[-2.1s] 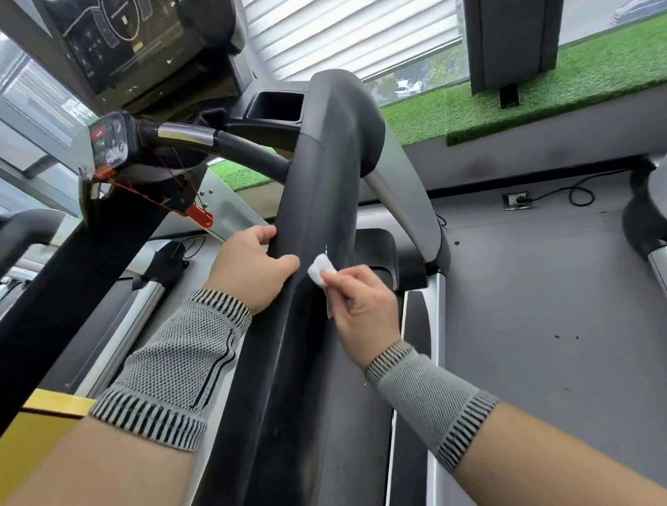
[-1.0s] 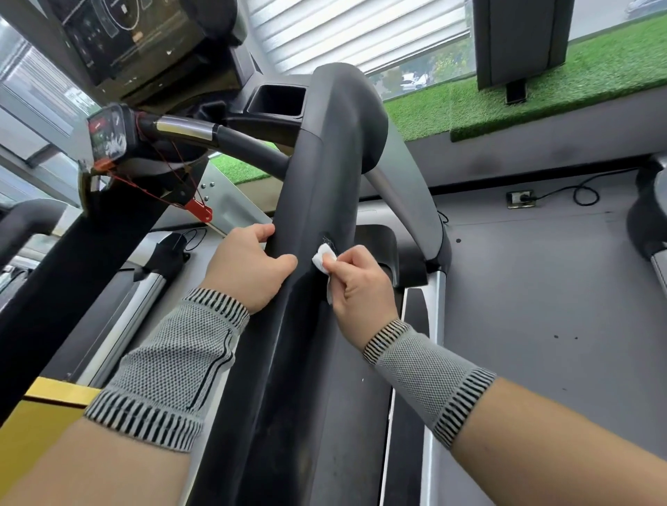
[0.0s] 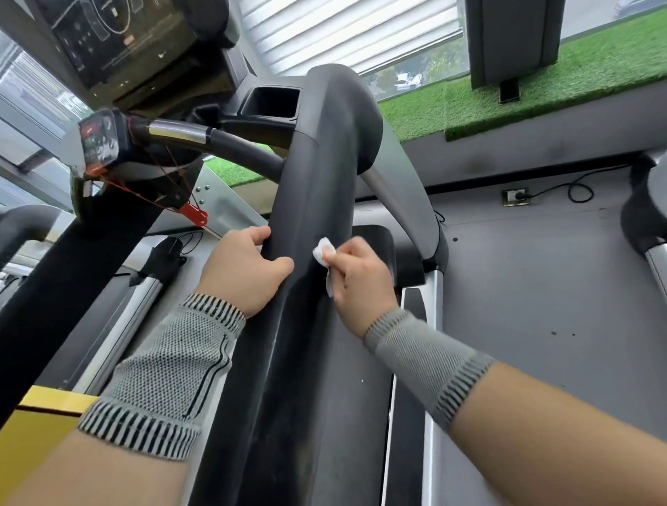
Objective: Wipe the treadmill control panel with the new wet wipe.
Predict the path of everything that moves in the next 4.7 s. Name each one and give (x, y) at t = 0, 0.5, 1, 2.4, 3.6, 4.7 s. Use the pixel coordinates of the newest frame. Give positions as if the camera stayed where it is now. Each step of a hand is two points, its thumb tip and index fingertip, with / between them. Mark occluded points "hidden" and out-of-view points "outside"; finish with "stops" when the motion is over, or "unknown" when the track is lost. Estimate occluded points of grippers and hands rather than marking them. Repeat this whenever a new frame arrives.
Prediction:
white wet wipe: (323, 252) (330, 260) (311, 278) (321, 206) (319, 209) (340, 227)
left hand: (289, 257)/(277, 227) (292, 257)/(269, 222) (288, 259)/(276, 231) (288, 237)/(278, 203) (289, 227)/(277, 191) (306, 220)/(297, 186)
right hand: (329, 254)/(321, 259) (334, 249)/(332, 255) (313, 274)/(315, 276) (332, 216)/(325, 213) (331, 217)/(321, 214) (347, 235)/(341, 236)

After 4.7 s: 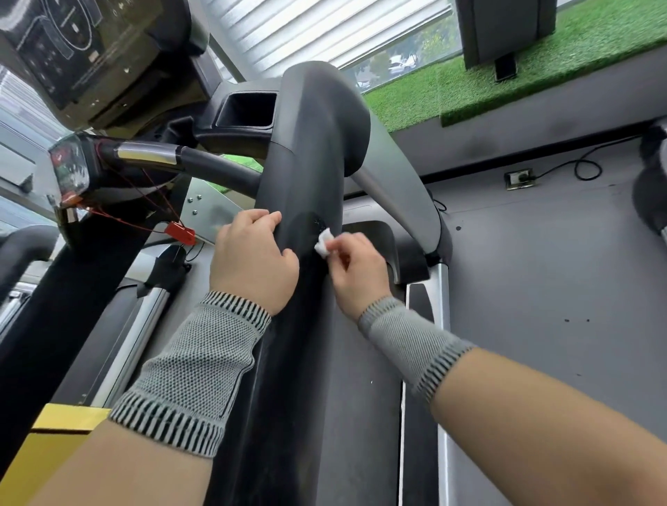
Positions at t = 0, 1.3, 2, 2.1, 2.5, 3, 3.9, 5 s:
white wet wipe: (324, 243) (343, 233) (348, 241) (342, 273) (339, 215) (332, 203) (301, 188) (314, 177)
left hand: (284, 242)/(272, 205) (275, 235)/(274, 207) (266, 229)/(272, 206) (263, 219)/(271, 197) (259, 213)/(272, 192) (260, 214)/(272, 192) (257, 214)/(271, 194) (261, 196)/(283, 173)
right hand: (332, 251)/(326, 252) (340, 232)/(343, 241) (345, 249)/(347, 250) (339, 280)/(343, 283) (340, 223)/(339, 224) (334, 209)/(331, 210) (312, 195)/(305, 193) (322, 184)/(317, 181)

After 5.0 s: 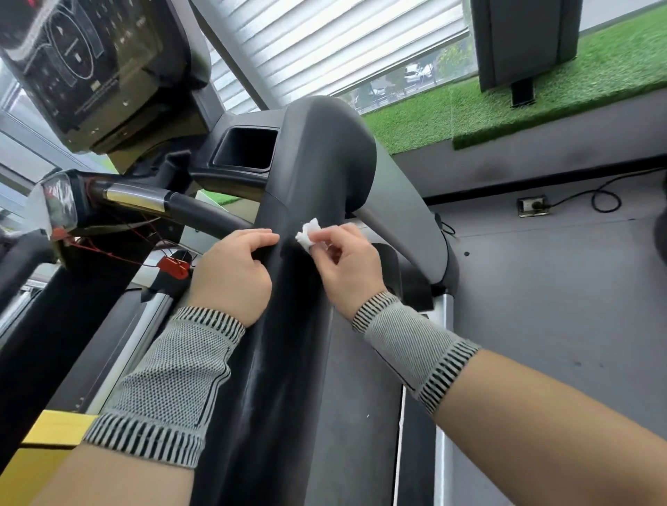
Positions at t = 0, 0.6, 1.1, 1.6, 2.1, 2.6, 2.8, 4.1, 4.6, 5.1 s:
white wet wipe: (307, 235) (324, 231) (331, 243) (332, 254) (336, 282) (337, 259) (344, 239) (326, 208) (326, 199) (335, 201)
left hand: (248, 257)/(274, 230) (253, 253)/(273, 224) (267, 229)/(281, 205) (266, 228)/(280, 207) (270, 227)/(280, 207) (268, 226)/(280, 209) (269, 226)/(281, 209) (263, 218)/(282, 209) (256, 212)/(274, 200) (264, 206)/(278, 192)
right hand: (315, 242)/(310, 239) (325, 237)/(322, 235) (326, 242)/(325, 246) (328, 257)/(329, 259) (332, 282)/(337, 294) (334, 258)/(339, 269) (342, 236)/(348, 233) (331, 211)/(327, 205) (333, 205)/(327, 201) (333, 200)/(333, 205)

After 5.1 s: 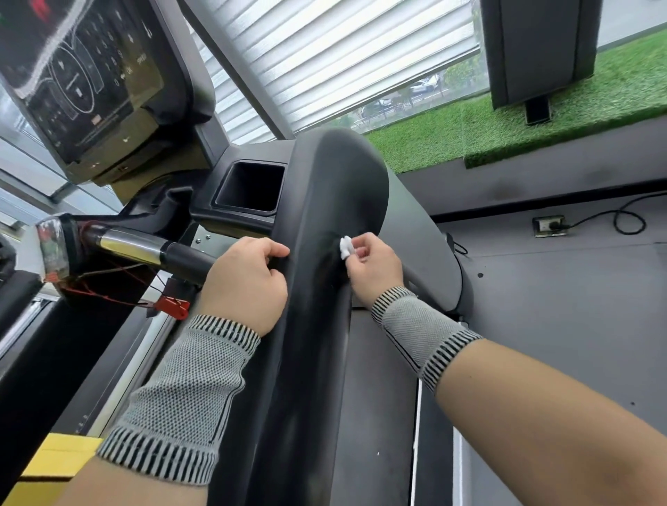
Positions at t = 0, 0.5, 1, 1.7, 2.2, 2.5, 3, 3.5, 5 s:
white wet wipe: (346, 247) (343, 252) (349, 250) (335, 283) (360, 269) (371, 266) (367, 278) (346, 257) (308, 269)
left hand: (268, 263)/(285, 245) (349, 256)/(342, 263) (312, 229)/(317, 234) (323, 251)/(331, 256) (306, 223)/(330, 250) (304, 255)/(306, 235) (330, 248)/(330, 256) (355, 215)/(359, 235) (264, 254)/(283, 235)
right hand: (344, 246)/(344, 252) (337, 228)/(348, 244) (387, 244)/(395, 248) (317, 271)/(338, 274) (400, 211)/(381, 219) (399, 226)/(394, 228) (395, 238)/(399, 239) (350, 263)/(345, 262) (315, 281)/(305, 274)

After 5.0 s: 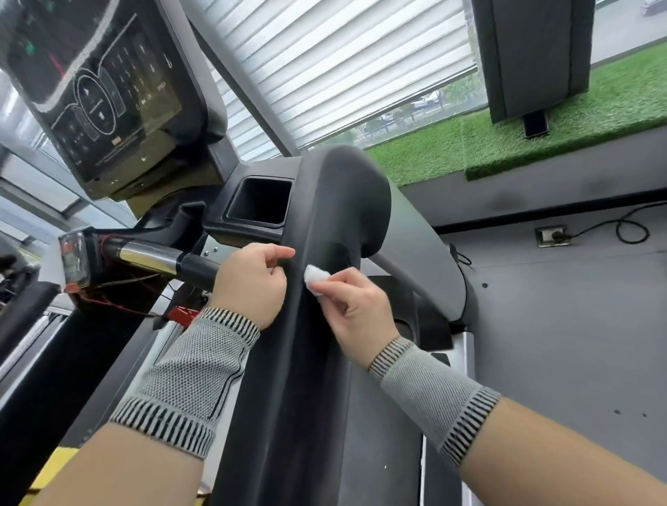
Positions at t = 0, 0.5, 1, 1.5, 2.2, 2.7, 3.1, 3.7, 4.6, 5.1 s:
white wet wipe: (315, 278) (305, 319) (355, 286) (356, 261) (354, 267) (355, 289) (320, 272) (359, 247) (334, 206) (336, 199)
left hand: (273, 264)/(291, 246) (279, 261)/(292, 244) (280, 260)/(293, 243) (287, 254)/(296, 233) (293, 254)/(296, 229) (294, 254)/(296, 228) (276, 252)/(283, 229) (282, 235)/(292, 212) (286, 221)/(302, 200) (290, 205)/(305, 191)
right hand: (321, 289)/(312, 282) (322, 328)/(307, 316) (356, 288)/(352, 285) (353, 259)/(349, 256) (354, 270)/(349, 269) (354, 290)/(355, 299) (337, 282)/(323, 269) (360, 241)/(353, 257) (337, 211)/(331, 205) (338, 201)/(335, 199)

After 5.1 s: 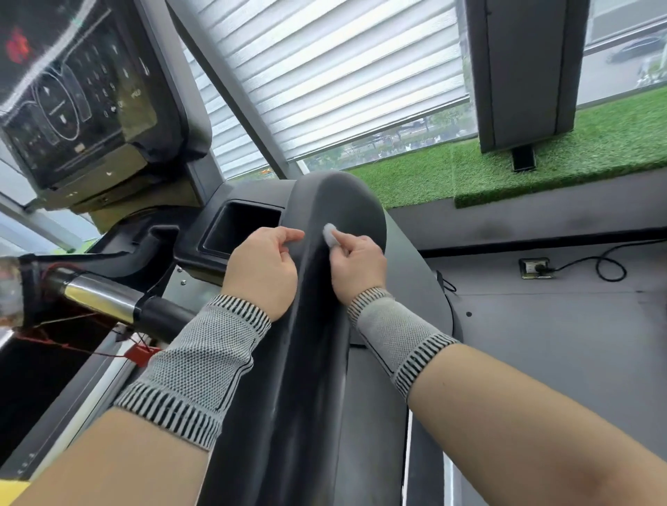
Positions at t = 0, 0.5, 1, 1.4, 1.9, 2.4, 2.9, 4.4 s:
white wet wipe: (330, 235) (340, 227) (345, 219) (320, 199) (323, 189) (333, 179) (349, 178) (370, 214)
left hand: (279, 245)/(297, 228) (289, 221)/(305, 210) (291, 215)/(307, 205) (291, 211)/(305, 196) (296, 201)/(310, 187) (301, 189)/(312, 175) (315, 180)/(326, 169) (345, 194)/(358, 184)
right hand: (332, 237)/(329, 234) (342, 230)/(338, 224) (348, 221)/(342, 218) (330, 205)/(318, 193) (329, 192)/(319, 182) (337, 179)/(331, 179) (351, 173)/(348, 179) (378, 223)/(372, 215)

